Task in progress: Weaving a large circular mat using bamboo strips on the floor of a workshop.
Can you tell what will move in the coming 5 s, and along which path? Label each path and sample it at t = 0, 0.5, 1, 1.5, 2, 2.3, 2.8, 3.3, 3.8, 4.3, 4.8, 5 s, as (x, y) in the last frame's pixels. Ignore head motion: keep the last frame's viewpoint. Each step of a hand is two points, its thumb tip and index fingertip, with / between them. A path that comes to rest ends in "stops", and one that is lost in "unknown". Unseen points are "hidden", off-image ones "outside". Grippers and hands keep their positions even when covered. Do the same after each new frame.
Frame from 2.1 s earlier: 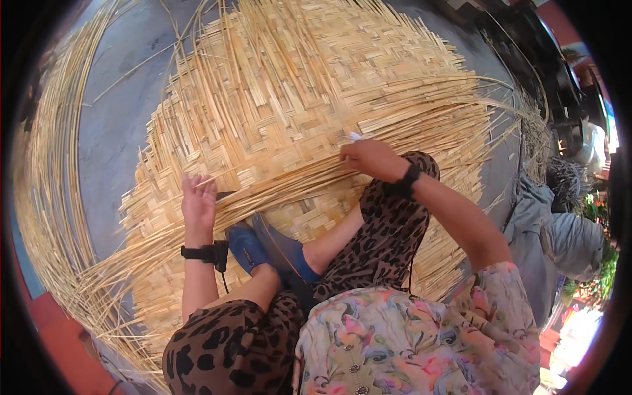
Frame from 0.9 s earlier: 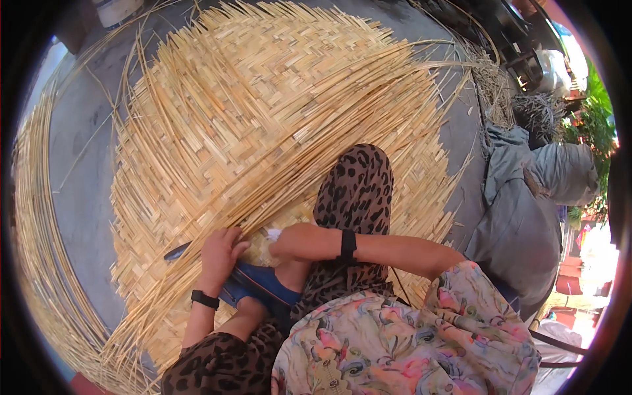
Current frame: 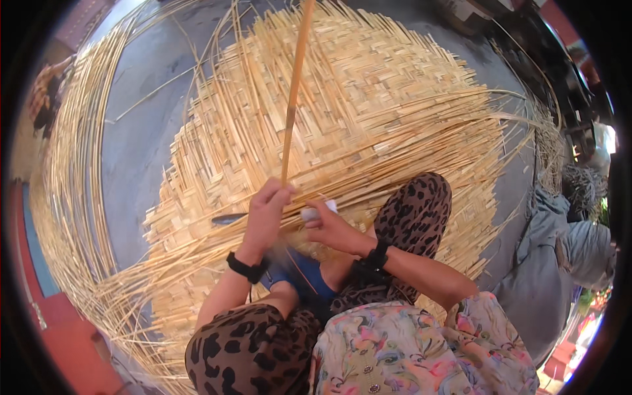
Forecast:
long split bamboo strip: (293, 104) (336, 171) (349, 173) (378, 172) (378, 206) (401, 161) (340, 157) (303, 176) (291, 187) (261, 205) (211, 226) (207, 247)
left hand: (292, 196)/(294, 192) (291, 201)/(290, 195) (288, 211)/(287, 206) (287, 217)/(285, 211) (291, 220)/(291, 210) (206, 177)/(208, 168) (248, 167)/(248, 150) (254, 166)/(250, 161) (261, 184)/(262, 176) (238, 196)/(236, 180) (166, 226)/(163, 213) (158, 234)/(159, 223)
right hand: (309, 238)/(307, 216) (318, 287)/(318, 280) (314, 283)/(313, 277) (333, 211)/(327, 206) (413, 198)/(402, 190) unknown

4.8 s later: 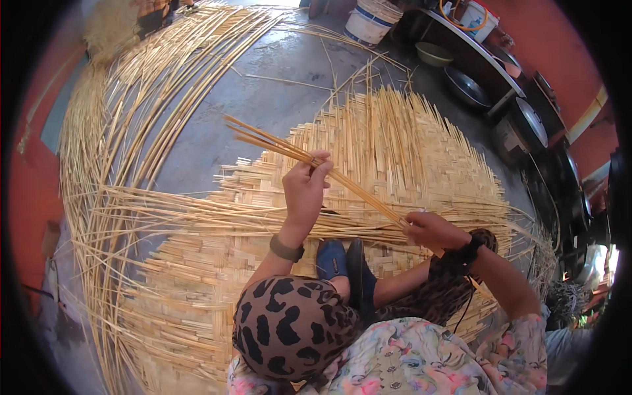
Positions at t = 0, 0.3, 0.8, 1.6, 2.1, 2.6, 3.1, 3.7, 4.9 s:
long split bamboo strip: (355, 189) (357, 197) (366, 200) (482, 131) (463, 177) (472, 179) (476, 178) (428, 153) (371, 185)
left hand: (328, 163)/(326, 155) (328, 161)/(331, 156) (315, 155)/(317, 147) (404, 124)/(405, 116) (378, 168)/(375, 168) (373, 167)/(372, 168) (389, 169)/(387, 171) (397, 153)/(392, 155) (341, 172)/(348, 176)
right hand: (403, 227)/(406, 229) (403, 237)/(400, 248) (446, 264)/(435, 266) (507, 171)/(507, 161) (469, 214)/(464, 212) (467, 213)/(462, 210) (468, 214)/(463, 210) (429, 177)/(426, 174) (424, 188)/(423, 188)

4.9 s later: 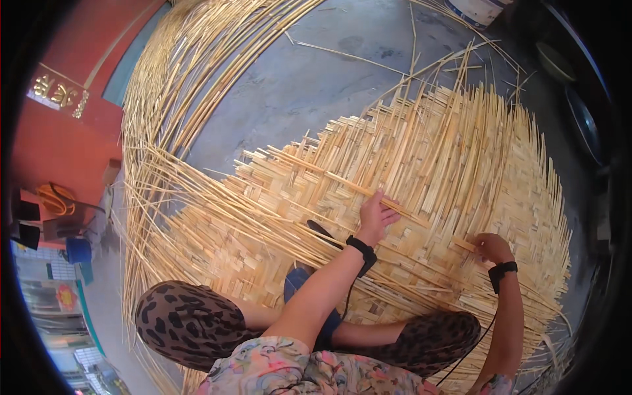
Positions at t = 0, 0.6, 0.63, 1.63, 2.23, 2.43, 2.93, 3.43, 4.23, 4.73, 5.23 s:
long split bamboo strip: (415, 218) (420, 224) (418, 223) (428, 221) (422, 219) (417, 218) (386, 205) (390, 207) (381, 210) (392, 207) (379, 201)
left hand: (381, 190)/(390, 198) (388, 182)/(389, 179) (387, 182)/(385, 179) (416, 166)/(412, 157) (373, 158)/(376, 151) (347, 184)/(348, 177) (350, 186)/(347, 182) (349, 186)/(346, 182) (359, 176)/(369, 169) (377, 183)/(382, 173) (326, 178)/(327, 170)
right hand: (478, 250)/(478, 248) (420, 228)/(420, 222) (418, 227)/(419, 222) (418, 220)/(419, 215) (418, 219)/(421, 217) (423, 221)/(422, 215) (392, 173)/(399, 168) (420, 185)/(422, 182) (374, 213)/(376, 209) (387, 201)/(389, 198) (383, 195)/(382, 187)

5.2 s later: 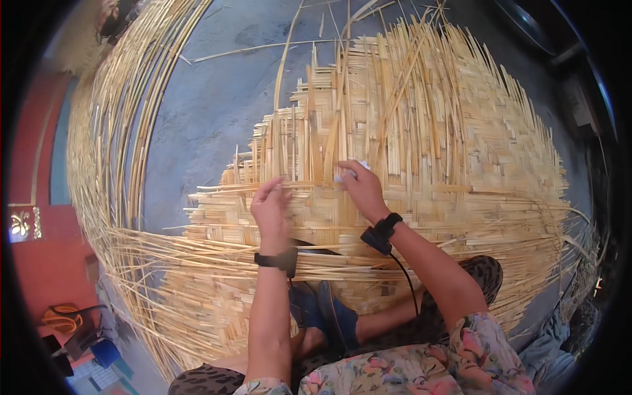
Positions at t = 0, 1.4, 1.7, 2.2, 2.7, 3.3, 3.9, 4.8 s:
long split bamboo strip: (341, 186) (338, 194) (337, 196) (338, 182) (343, 192) (306, 196) (309, 192) (493, 199)
left hand: (277, 187)/(274, 178) (296, 174)/(294, 165) (298, 171)/(300, 162) (274, 170)/(270, 159) (245, 185)/(243, 180) (253, 172)/(256, 170) (246, 177)/(246, 170) (253, 196)/(237, 189)
right hand: (342, 178)/(338, 170) (312, 185)/(315, 184) (312, 189)/(315, 186) (321, 174)/(316, 164) (339, 199)/(340, 194) (274, 202)/(273, 197) (270, 175)/(269, 171) (320, 219)/(317, 194)

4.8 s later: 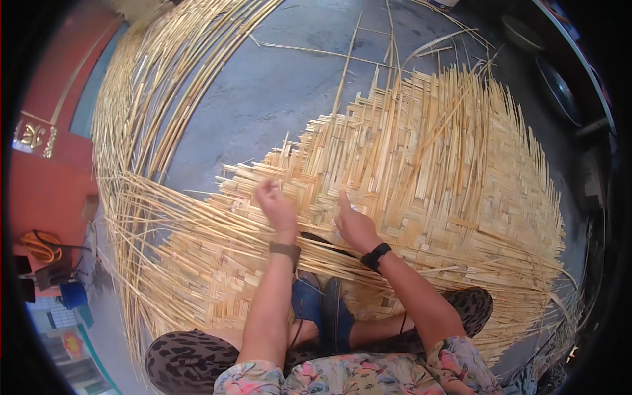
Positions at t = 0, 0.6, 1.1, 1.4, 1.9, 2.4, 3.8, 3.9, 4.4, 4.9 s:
left hand: (283, 185)/(269, 174) (450, 224)/(453, 206) (446, 175)/(450, 187) (457, 177)/(460, 191) (454, 183)/(462, 198) (455, 190)/(453, 196) (481, 197)/(476, 214) (483, 199)/(477, 216) (480, 203)/(477, 212) (459, 206)/(456, 206)
right hand: (340, 220)/(342, 198) (437, 345)/(434, 333) (455, 322)/(452, 306) (457, 313)/(455, 300) (477, 209)/(477, 195) (458, 216)/(452, 205) (475, 212)/(473, 210) (476, 212)/(474, 211) (478, 219)/(482, 219) (527, 238)/(532, 230)

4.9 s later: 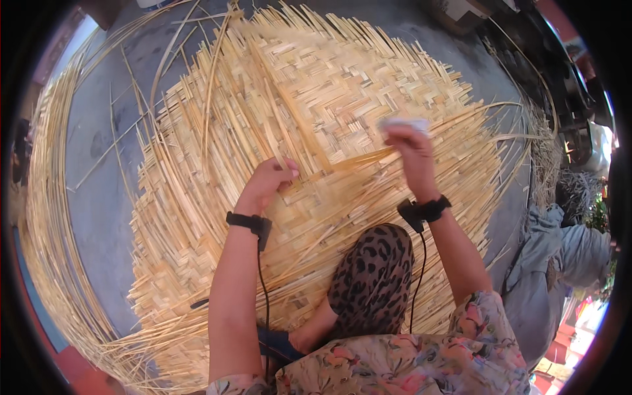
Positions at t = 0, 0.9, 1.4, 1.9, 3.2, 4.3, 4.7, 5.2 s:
long flat bamboo strip: hidden hidden hidden hidden hidden (254, 293) (269, 281) (168, 327)
left hand: (292, 169)/(291, 171) (249, 202)/(248, 195) (257, 183)/(253, 184) (258, 188)/(259, 180) (226, 227)/(199, 215) (226, 297)/(240, 284) (286, 286)/(300, 292) (131, 350)/(124, 339)
right hand: (397, 137)/(395, 125) (298, 180)/(297, 180) (265, 168)/(270, 163) (268, 177)/(270, 170) (294, 228)/(290, 214) (251, 275)/(257, 267) (264, 260)/(266, 255) (269, 278)/(252, 273)

